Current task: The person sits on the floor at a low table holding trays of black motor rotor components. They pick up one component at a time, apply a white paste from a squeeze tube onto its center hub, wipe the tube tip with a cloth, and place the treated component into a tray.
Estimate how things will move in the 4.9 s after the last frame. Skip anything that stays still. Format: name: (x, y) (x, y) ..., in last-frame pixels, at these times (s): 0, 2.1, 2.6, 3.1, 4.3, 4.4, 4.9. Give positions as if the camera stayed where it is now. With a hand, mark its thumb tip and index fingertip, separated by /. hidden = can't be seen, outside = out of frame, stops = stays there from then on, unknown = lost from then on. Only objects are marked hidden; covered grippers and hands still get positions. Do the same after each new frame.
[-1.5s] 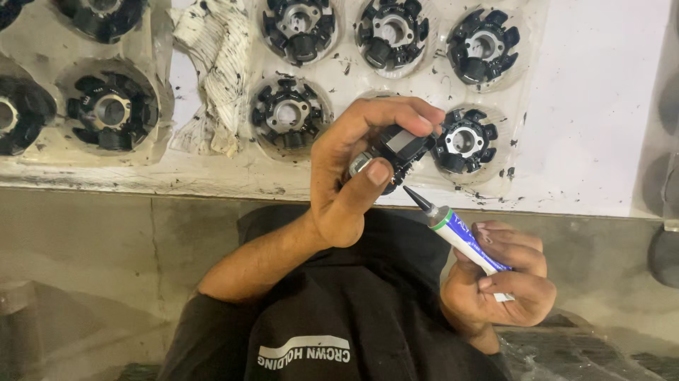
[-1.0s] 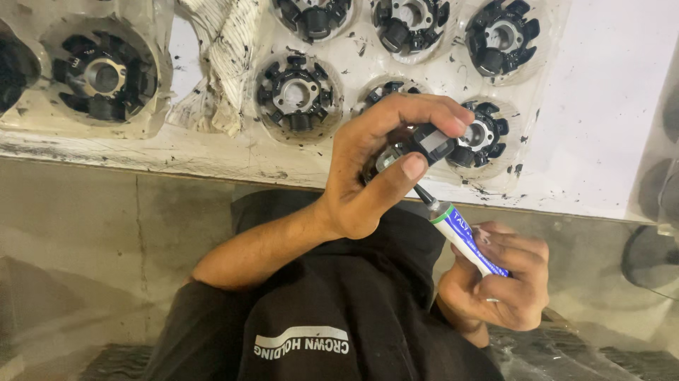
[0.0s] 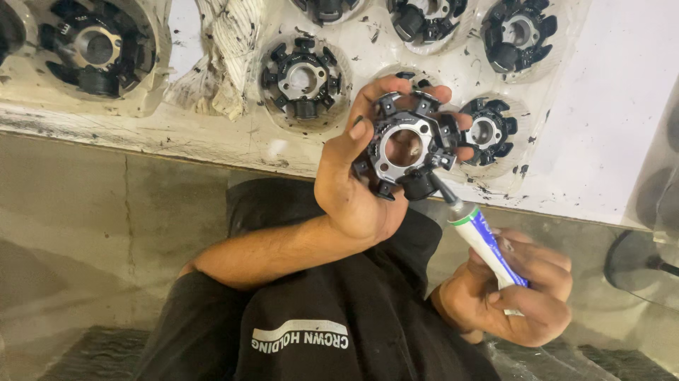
white and blue squeeze tube: (481, 239) (577, 151) (572, 146) (573, 150) (474, 248) (472, 246) (470, 240)
black rotor with metal hub: hidden hidden hidden outside (431, 185) (428, 180) (424, 155)
right hand: (483, 234)/(510, 282) (581, 157)/(589, 187) (575, 156)/(587, 186) (576, 159)/(584, 189) (474, 245)/(514, 289) (479, 240)/(501, 292) (476, 236)/(494, 292)

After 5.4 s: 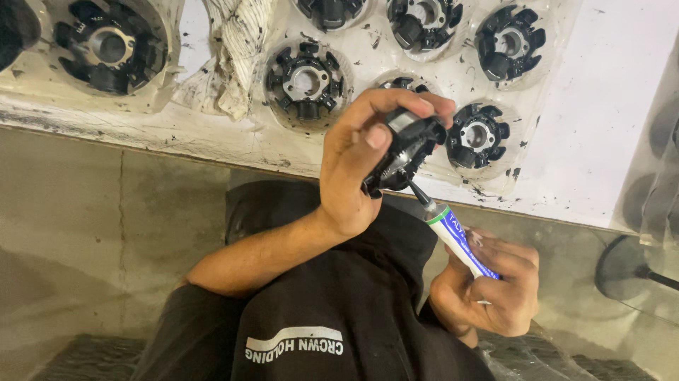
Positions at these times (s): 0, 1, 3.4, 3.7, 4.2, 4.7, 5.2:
white and blue squeeze tube: (454, 237) (466, 235) (532, 172) (528, 179) (487, 235) (467, 250) (459, 247)
black rotor with metal hub: hidden hidden outside (479, 97) (420, 175) (441, 169) (428, 170)
left hand: (379, 132)/(417, 119) (364, 127)/(403, 120) outside (476, 119)/(470, 44) (409, 163)/(413, 147) (440, 180)/(456, 151) (438, 171)/(458, 144)
right hand: (455, 231)/(472, 284) (465, 228)/(483, 274) (530, 177)/(531, 205) (526, 186)/(529, 212) (486, 247)/(518, 270) (470, 257)/(502, 284) (464, 246)/(478, 290)

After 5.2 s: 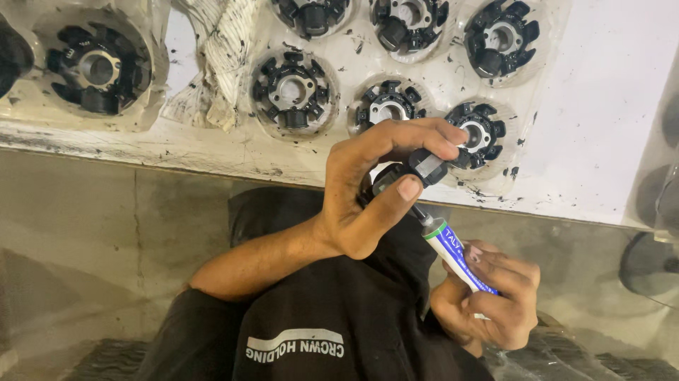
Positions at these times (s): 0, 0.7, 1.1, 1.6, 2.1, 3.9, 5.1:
white and blue squeeze tube: (452, 251) (452, 251) (470, 247) (466, 243) (457, 237) (527, 166) (214, 123)
black rotor with metal hub: (404, 178) (410, 166) (401, 157) (401, 166) (397, 164) hidden hidden
left hand: (413, 179)/(435, 150) (389, 164)/(417, 143) (344, 133)/(384, 116) (353, 134)/(392, 121) (355, 129)/(395, 118) outside (221, 121)/(194, 122)
right hand: (457, 250)/(471, 295) (450, 244)/(473, 296) (469, 240)/(491, 285) (465, 239)/(479, 281) (459, 231)/(475, 277) (529, 174)/(533, 201) (452, 178)/(481, 178)

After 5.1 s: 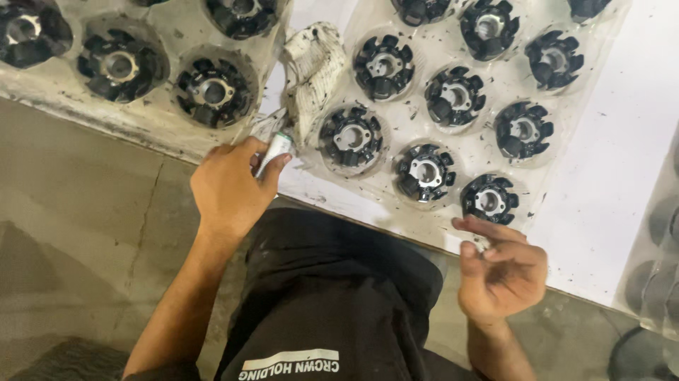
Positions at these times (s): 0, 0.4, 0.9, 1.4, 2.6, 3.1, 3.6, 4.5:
clear plastic tray of rotors: (454, 95) (454, 95) (503, 5) (497, 4) outside outside outside outside
left hand: (283, 155)/(261, 152) (310, 193)/(296, 205) (377, 204)/(365, 198) (394, 195)/(379, 190) outside unknown
right hand: (470, 239)/(494, 243) outside outside outside outside outside outside outside

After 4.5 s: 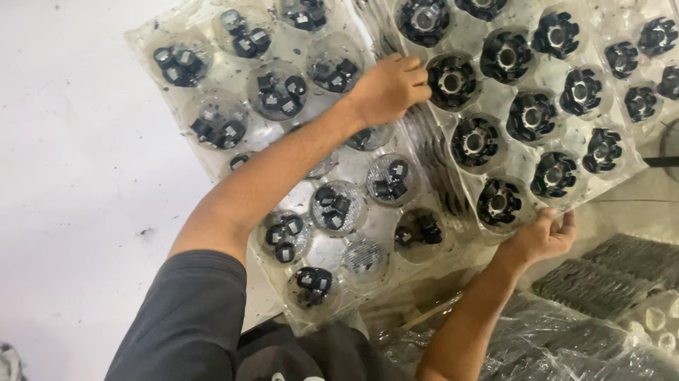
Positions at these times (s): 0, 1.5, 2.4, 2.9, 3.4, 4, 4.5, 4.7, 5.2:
white and blue squeeze tube: hidden outside (80, 348) (92, 369) outside (92, 379) (110, 370) (115, 358) outside
left hand: (412, 100)/(423, 98) outside outside outside outside outside outside outside outside
right hand: (551, 210)/(570, 204) outside (56, 380)/(60, 368) outside outside outside outside/(95, 367) (96, 377)/(93, 363) outside/(99, 372)

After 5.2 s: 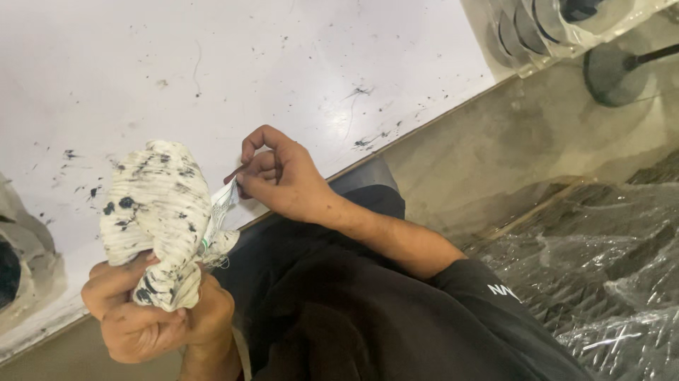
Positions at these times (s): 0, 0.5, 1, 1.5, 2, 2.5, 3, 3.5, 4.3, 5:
white and blue squeeze tube: (219, 212) (170, 238) (202, 246) (244, 206) (247, 205) (249, 210) (251, 210) (245, 212) (242, 213) (228, 245)
stained white cloth: (161, 220) (93, 215) (162, 211) (193, 170) (197, 176) (205, 180) (204, 181) (200, 177) (188, 178) (201, 164)
left hand: (174, 256)/(151, 264) (107, 252)/(79, 238) (145, 243)/(109, 276) (181, 196)/(146, 235) (189, 198)/(153, 232) (191, 198)/(162, 231) (195, 201)/(168, 235) (188, 198)/(162, 233) (174, 202)/(142, 239) (137, 191)/(120, 207)
right hand: (242, 178)/(246, 161) (240, 235)/(234, 204) (237, 267)/(226, 255) (260, 212)/(257, 224) (260, 230)/(264, 235) (263, 208)/(260, 223) (265, 231)/(268, 234) (254, 213)/(249, 227) (258, 227)/(259, 236) (287, 318)/(271, 312)

